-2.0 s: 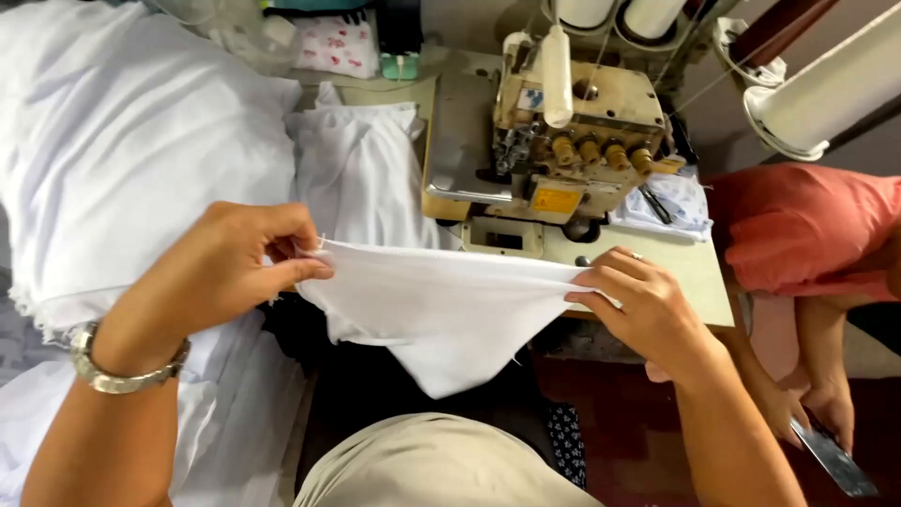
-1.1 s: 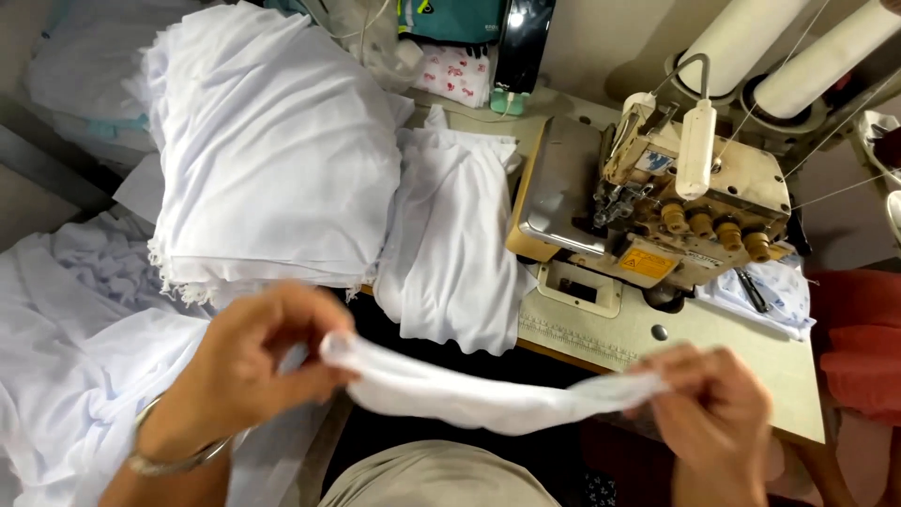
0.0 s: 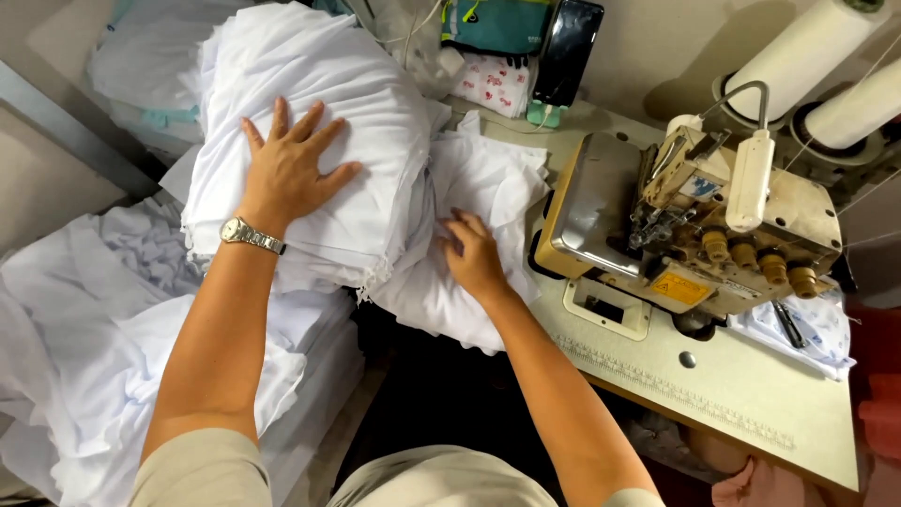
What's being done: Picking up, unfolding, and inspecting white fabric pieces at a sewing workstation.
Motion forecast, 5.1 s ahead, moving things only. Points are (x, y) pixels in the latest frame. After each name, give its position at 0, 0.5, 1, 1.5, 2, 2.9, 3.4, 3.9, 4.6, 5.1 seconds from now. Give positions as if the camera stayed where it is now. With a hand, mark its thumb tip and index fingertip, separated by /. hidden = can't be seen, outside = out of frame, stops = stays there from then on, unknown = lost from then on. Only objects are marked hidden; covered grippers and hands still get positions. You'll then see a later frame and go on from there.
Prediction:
white fabric piece: (313, 148) (313, 157) (338, 171) (445, 249) (533, 263) (620, 302) (559, 271) (582, 283) (580, 274) (576, 263)
left hand: (354, 167)/(344, 121) (344, 210)/(345, 199) (328, 255)/(335, 259) (514, 278)/(481, 293) (489, 245)/(486, 228) (611, 84)/(596, 105) (609, 204)/(601, 206) (620, 252)/(633, 230) (634, 261)/(635, 217) (590, 204)/(603, 203)
right hand: (442, 241)/(440, 223) (398, 239)/(404, 236) (438, 254)/(450, 267) (544, 300)/(558, 279) (616, 269)/(597, 280) (780, 430)/(773, 420) (609, 290)/(608, 279) (619, 302)/(688, 266) (634, 288)/(692, 266) (617, 295)/(667, 283)

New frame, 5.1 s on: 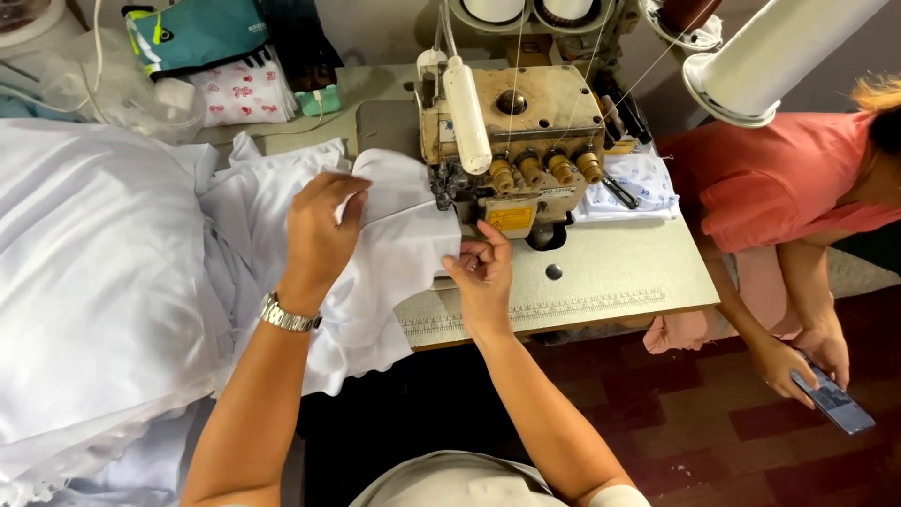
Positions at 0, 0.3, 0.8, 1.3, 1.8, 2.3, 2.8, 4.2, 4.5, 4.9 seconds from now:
white fabric piece: (387, 253) (380, 257) (353, 291) (275, 284) (290, 275) (298, 270) (321, 268) (331, 273) (340, 265) (345, 266)
left hand: (363, 192)/(372, 186) (334, 277)/(327, 270) (182, 345)/(194, 359) (89, 297)/(84, 240) (145, 307)/(135, 256) (140, 285)/(143, 268) (164, 285)/(172, 274) (218, 306)/(198, 230) (237, 320)/(231, 261) (255, 313)/(230, 288)
right hand: (446, 259)/(484, 222) (447, 271)/(464, 253) (455, 277)/(461, 289) (440, 292)/(445, 300) (436, 297)/(441, 304) (436, 293)/(445, 301) (436, 286)/(441, 296) (440, 280)/(437, 283) (437, 285)/(439, 287) (437, 287)/(437, 289)

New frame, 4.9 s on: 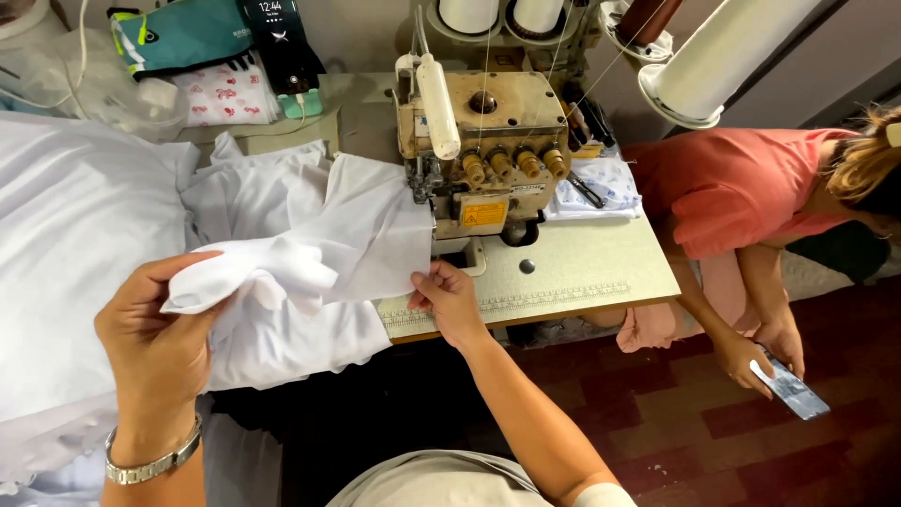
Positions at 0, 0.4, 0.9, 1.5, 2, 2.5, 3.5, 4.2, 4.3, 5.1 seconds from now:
left hand: (235, 288)/(211, 262) (205, 277)/(185, 270) (186, 275)/(174, 257) (211, 255)/(195, 249) (208, 246)/(203, 247) (217, 242)/(209, 241) (227, 266)/(188, 221) (215, 271)/(205, 267) (209, 270)/(202, 249) (243, 271)/(219, 266)
right hand: (414, 276)/(414, 279) (415, 277)/(416, 282) (410, 281)/(411, 286) (413, 276)/(415, 284) (413, 276)/(410, 277) (420, 269)/(422, 282) (421, 261)/(428, 274) (419, 269)/(431, 282) stops

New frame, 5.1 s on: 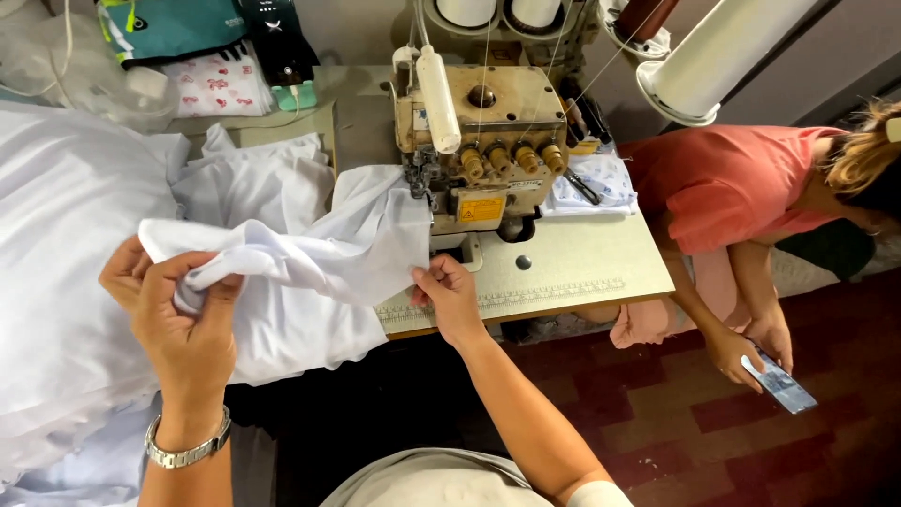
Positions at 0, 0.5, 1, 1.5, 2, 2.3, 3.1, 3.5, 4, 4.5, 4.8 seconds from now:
white fabric piece: (321, 256) (330, 254) (333, 253) (338, 255) (337, 254) (336, 255) (338, 257) (338, 264) (334, 257) stops
left hand: (240, 267)/(215, 261) (240, 263)/(218, 257) (246, 257)/(226, 251) (255, 264)/(244, 258) (246, 263)/(240, 258) (245, 265)/(238, 260) (271, 311)/(239, 259) (255, 293)/(241, 261) (267, 294)/(238, 269) (249, 280)/(236, 270) (246, 282)/(228, 271)
right hand: (414, 270)/(428, 281) (415, 270)/(423, 280) (415, 265)/(416, 274) (412, 263)/(412, 270) (412, 261)/(409, 268) (411, 263)/(410, 266) (420, 259)/(419, 257) (421, 268)/(430, 235) (422, 277)/(418, 276) (426, 273)/(421, 273) (427, 266)/(421, 266)

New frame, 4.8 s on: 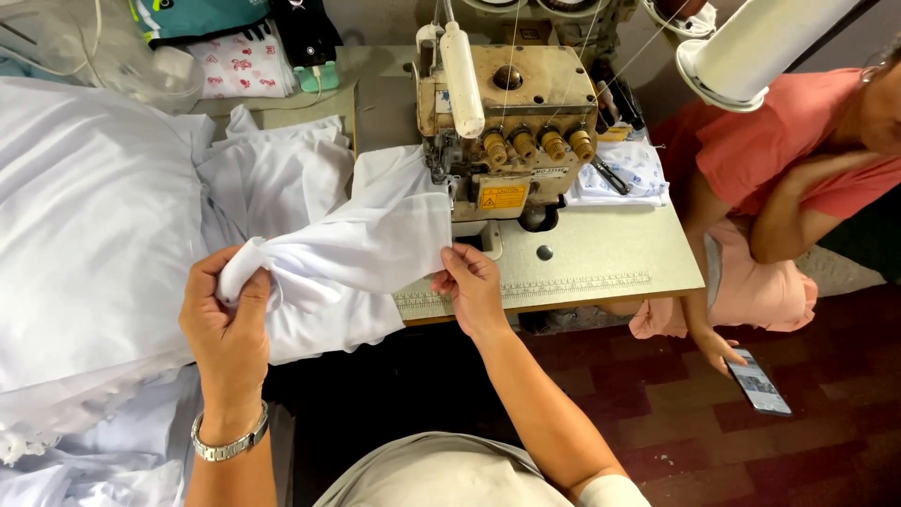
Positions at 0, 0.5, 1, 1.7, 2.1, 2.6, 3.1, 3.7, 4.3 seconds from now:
white fabric piece: (352, 239) (351, 237) (348, 235) (323, 224) (332, 271) (444, 322) (467, 308) (440, 352) (373, 396)
left hand: (264, 265)/(247, 254) (270, 268)/(255, 255) (276, 271)/(260, 255) (272, 281)/(253, 266) (264, 330)/(264, 306) (435, 400)/(439, 381) (459, 375)/(463, 357) (427, 361)/(398, 297) (312, 363)/(298, 387)
right hand: (446, 253)/(439, 253) (442, 247)/(437, 245) (406, 259)/(412, 222) (385, 219)/(388, 180) (375, 260)/(379, 212) (457, 219)/(460, 226) (472, 207)/(470, 201) (425, 306)/(409, 296) (429, 416)/(448, 395)

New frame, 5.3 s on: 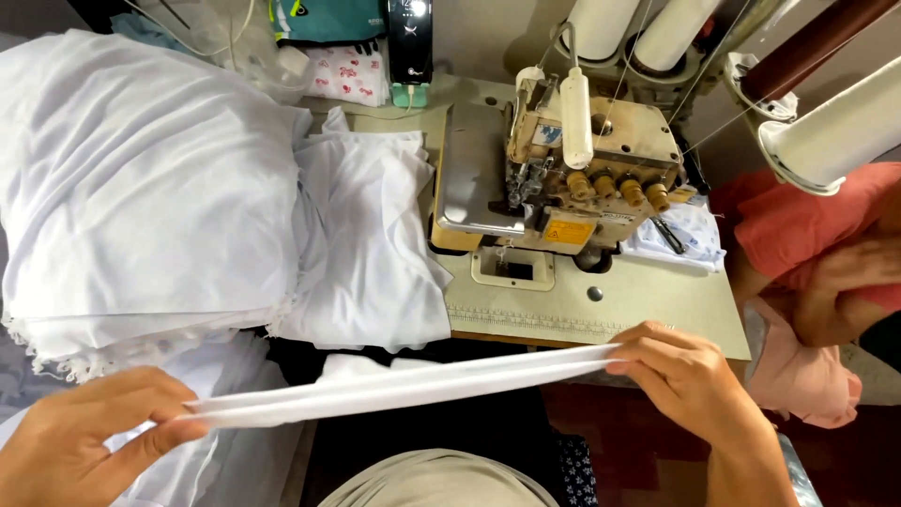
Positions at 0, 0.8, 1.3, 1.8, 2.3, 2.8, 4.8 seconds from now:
white fabric piece: (408, 384) (367, 244) (381, 214) (362, 226) stops
white fabric piece: (155, 190) (155, 190) (155, 190) (155, 190) (126, 192) (116, 196) (308, 345)
left hand: (191, 432)/(193, 434) (328, 149)/(310, 99) (331, 259)/(331, 225) (255, 304)/(241, 262) (244, 299)/(242, 292) (238, 298)/(242, 297) (196, 309)/(239, 338)
right hand: (614, 363)/(613, 365) (374, 176)/(365, 136) (347, 282)/(338, 247) (308, 288)/(293, 274) (299, 283)/(293, 256) (268, 271)/(274, 264) (453, 316)/(446, 317)

